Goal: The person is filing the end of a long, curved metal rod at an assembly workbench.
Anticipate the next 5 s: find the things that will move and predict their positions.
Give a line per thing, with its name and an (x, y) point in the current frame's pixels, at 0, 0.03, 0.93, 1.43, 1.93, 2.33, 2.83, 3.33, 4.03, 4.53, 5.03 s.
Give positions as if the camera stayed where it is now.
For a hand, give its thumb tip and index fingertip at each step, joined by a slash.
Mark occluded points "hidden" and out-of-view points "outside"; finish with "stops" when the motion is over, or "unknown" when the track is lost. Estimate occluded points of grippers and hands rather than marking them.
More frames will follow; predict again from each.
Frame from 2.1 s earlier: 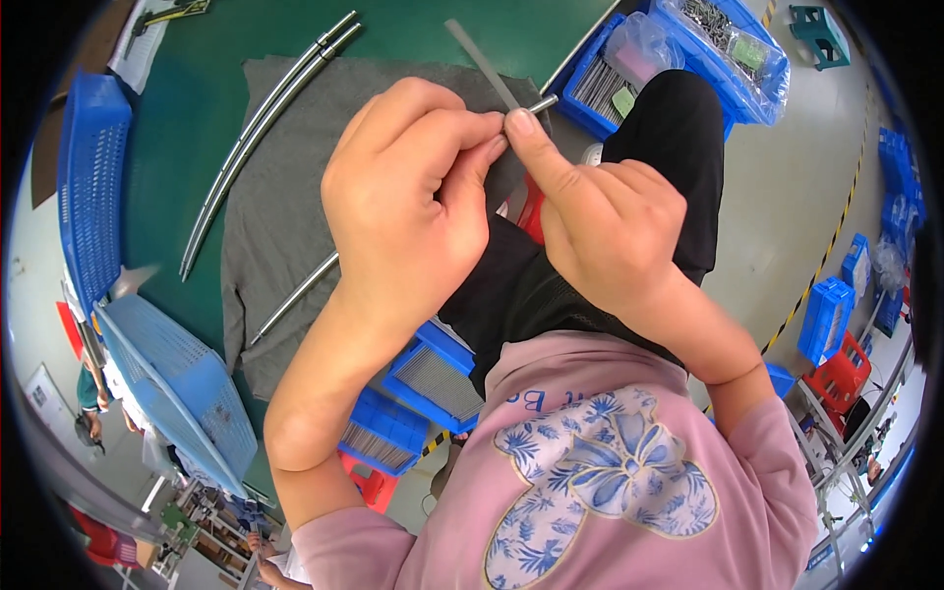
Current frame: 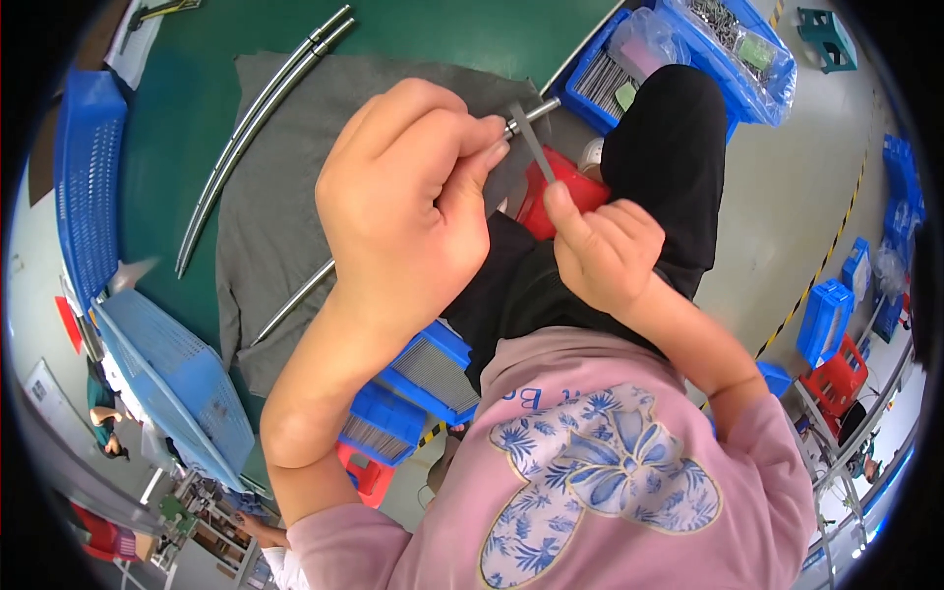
flat metal hand file: (540, 159) (544, 157) (521, 123) (530, 140) (527, 140) (503, 94) (500, 90) (498, 89) (598, 206) (599, 140) (590, 141)
curved steel rod: (327, 267) (331, 264) (327, 271) (330, 270) (327, 273) (329, 276) (329, 272) (329, 274) (321, 288) (317, 283) (161, 189)
left hand: (488, 147)/(485, 138) (490, 147)/(487, 138) (485, 154)/(482, 145) (486, 152)/(482, 143) (484, 151)/(479, 147) (488, 148)/(483, 143) (479, 137)/(477, 132) (487, 144)/(480, 143) (478, 151)/(479, 140) (479, 160)/(473, 143) outside
right hand: (565, 194)/(540, 157) (572, 204)/(550, 172) (575, 212)/(541, 171) (562, 201)/(541, 163) (570, 209)/(543, 177) (556, 172)/(520, 140) (585, 192)/(530, 130) (562, 185)/(526, 136) (605, 234)/(595, 218) (589, 214)/(599, 149) (600, 198)/(593, 152)

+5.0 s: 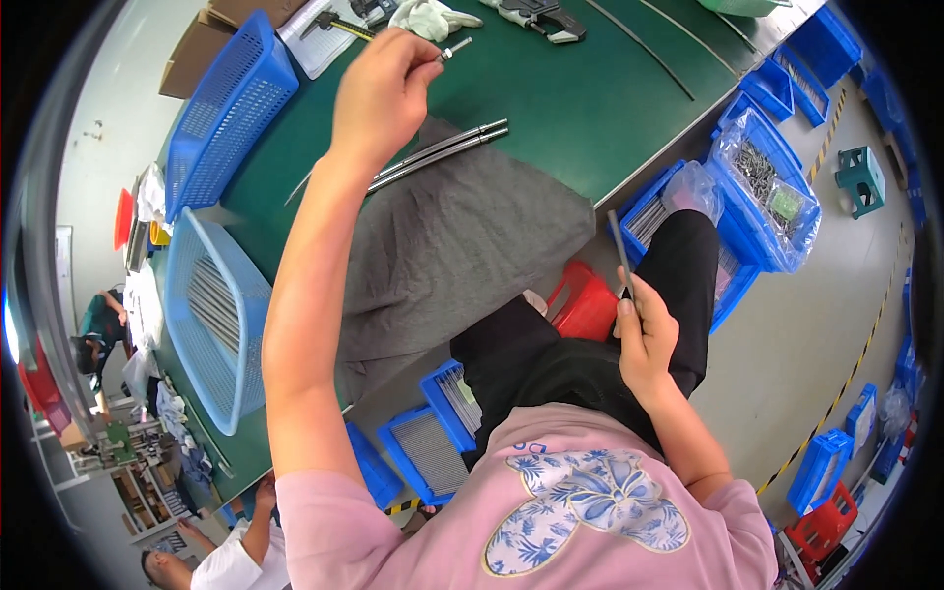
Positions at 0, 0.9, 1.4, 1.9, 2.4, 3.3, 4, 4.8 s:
flat metal hand file: (622, 257) (600, 257) (578, 219) (605, 226) (594, 244) hidden hidden (606, 234)
curved steel rod: (322, 162) (364, 119) stops
curved steel rod: (420, 164) (353, 195) (437, 137) (420, 285) (433, 288) (500, 268) (516, 251) (447, 285)
left hand: (437, 65)/(432, 58) (455, 158)/(456, 145) (429, 143)/(432, 130) (526, 244)/(541, 231) (553, 253)/(557, 241) (614, 249)/(609, 243) (626, 236)/(627, 226) (576, 250)/(570, 250)
right hand: (621, 302)/(623, 265) (611, 285)/(606, 256) (603, 271)/(592, 239) (624, 280)/(618, 235) (612, 312)/(601, 255) (658, 277)/(646, 239) (664, 236)/(654, 199) (619, 305)/(601, 251)

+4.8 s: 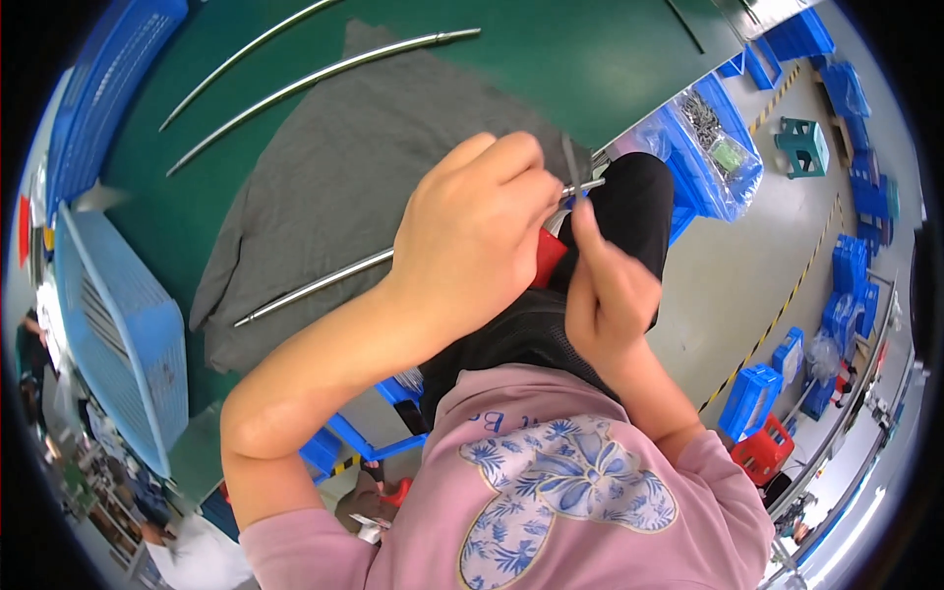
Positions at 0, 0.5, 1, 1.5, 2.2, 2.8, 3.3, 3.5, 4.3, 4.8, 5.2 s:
flat metal hand file: (575, 180) (557, 180) (551, 188) (548, 204) (544, 149) (557, 213) (549, 210) (543, 193) (548, 209) (550, 204) (531, 149)
curved steel rod: (383, 257) (366, 261) (362, 260) (360, 266) (361, 265) (363, 270) (362, 264) (357, 265) (364, 264) (361, 267) (354, 275)
left hand: (545, 201)/(542, 202) (524, 200)/(528, 199) (520, 206)/(522, 199) (518, 204)/(520, 197) (516, 203)/(518, 196) (519, 204)/(518, 200) (519, 205)/(519, 201) (506, 194)/(507, 191) (515, 200)/(513, 198) (514, 205)/(509, 207) (512, 207)/(510, 207)
right hand: (584, 261)/(574, 203) (571, 272)/(561, 214) (553, 261)/(549, 207) (542, 262)/(540, 218) (557, 249)/(553, 186) (556, 275)/(558, 221) (553, 272)/(552, 220) (547, 266)/(546, 212) (553, 275)/(552, 222) (585, 290)/(567, 226) (540, 251)/(530, 180)

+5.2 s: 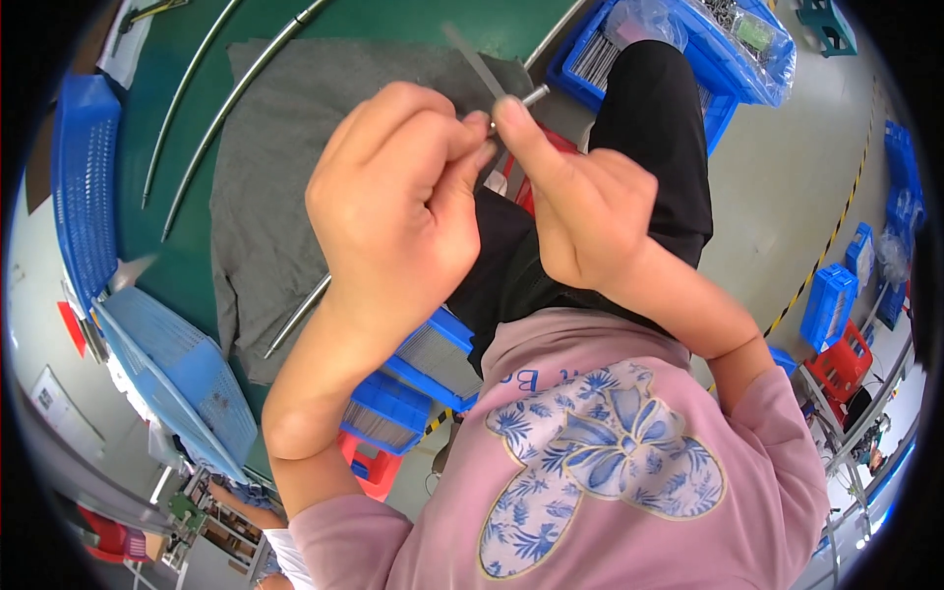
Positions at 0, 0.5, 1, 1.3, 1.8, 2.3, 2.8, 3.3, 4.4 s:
flat metal hand file: (488, 80) (477, 74) (479, 79) (572, 201) (563, 188) (560, 189) (559, 60) (547, 65) (530, 59)
left hand: (479, 154)/(466, 158) (473, 152)/(460, 156) (475, 147)/(461, 150) (470, 149)/(459, 145) (469, 155)/(464, 144) (467, 161)/(466, 140) (481, 174)/(479, 162) (486, 186)/(483, 162) (490, 179)/(492, 160)
right hand: (542, 187)/(492, 116) (531, 178)/(480, 115) (524, 177)/(482, 127) (594, 258)/(578, 212) (596, 249)/(577, 201) (586, 254)/(567, 201) (554, 151)/(537, 83) (554, 134)/(539, 117) (562, 128)/(542, 124)

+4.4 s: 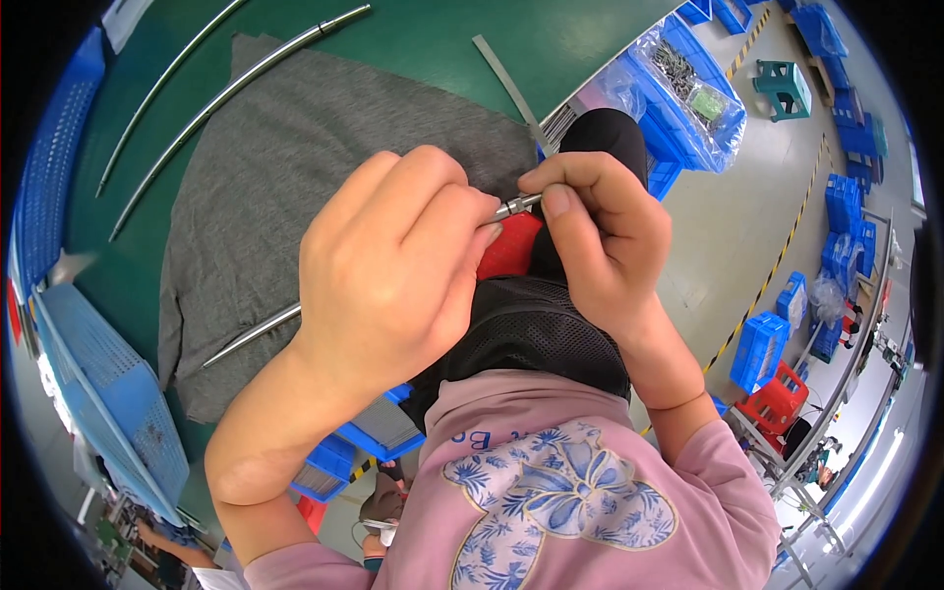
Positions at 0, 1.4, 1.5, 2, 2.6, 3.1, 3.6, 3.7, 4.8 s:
flat metal hand file: (528, 118) (521, 192) (535, 211) (521, 215) (500, 167) (490, 148) (491, 144) (520, 201) (496, 145)
curved steel rod: (295, 310) (282, 295) (282, 293) (283, 293) (287, 298) (292, 301) (297, 305) (301, 302) (287, 305)
left hand: (469, 230)/(480, 212) (458, 191)/(478, 158) (459, 189)/(480, 156) (464, 189)/(480, 164) (465, 188)/(480, 165) (464, 198)/(485, 175) (467, 197)/(484, 182) (469, 198)/(484, 180) (462, 195)/(476, 173)
right hand: (544, 188)/(528, 182) (546, 262)/(542, 206) (554, 280)/(548, 231) (547, 285)/(538, 235) (555, 264)/(525, 205) (543, 244)/(510, 180) (542, 242)/(511, 175) (533, 263)/(510, 206) (484, 212)/(487, 190)

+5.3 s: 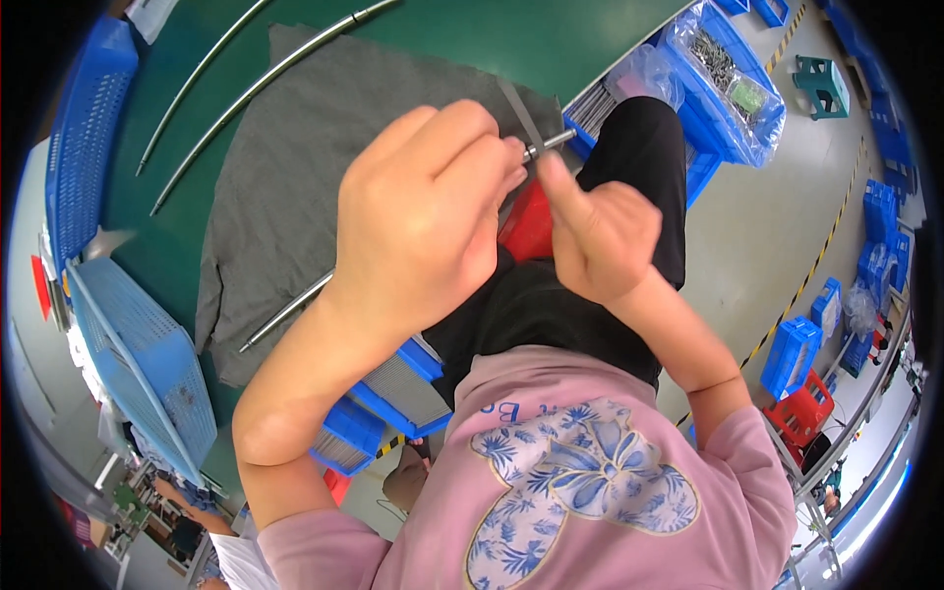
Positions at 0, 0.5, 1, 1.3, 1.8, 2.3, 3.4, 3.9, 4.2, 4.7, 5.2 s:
flat metal hand file: (531, 130) (532, 125) (531, 135) (535, 158) (548, 167) (548, 145) (527, 175) (581, 234) (566, 227) (543, 216) (542, 171)
curved steel rod: (327, 277) (332, 273) (327, 277) (326, 278) (329, 278) (336, 272) (317, 287) (305, 290) (302, 293) (307, 289) (325, 280)
left hand: (505, 165)/(505, 159) (507, 164)/(510, 164) (500, 173)/(502, 165) (491, 179)/(501, 162) (502, 174)/(504, 165) (506, 170)/(501, 166) (483, 177)/(494, 165) (475, 181)/(489, 153) (473, 190)/(488, 160) (472, 190)/(486, 163) (499, 181)/(510, 164)
right hand: (565, 209)/(545, 164) (576, 227)/(539, 158) (511, 192)/(522, 158) (507, 195)/(511, 173) (527, 205)/(524, 184) (579, 236)/(547, 175) (535, 211)/(520, 182) (585, 275)/(580, 248) (575, 280)/(569, 242) (571, 284)/(561, 233) (597, 271)/(560, 201)

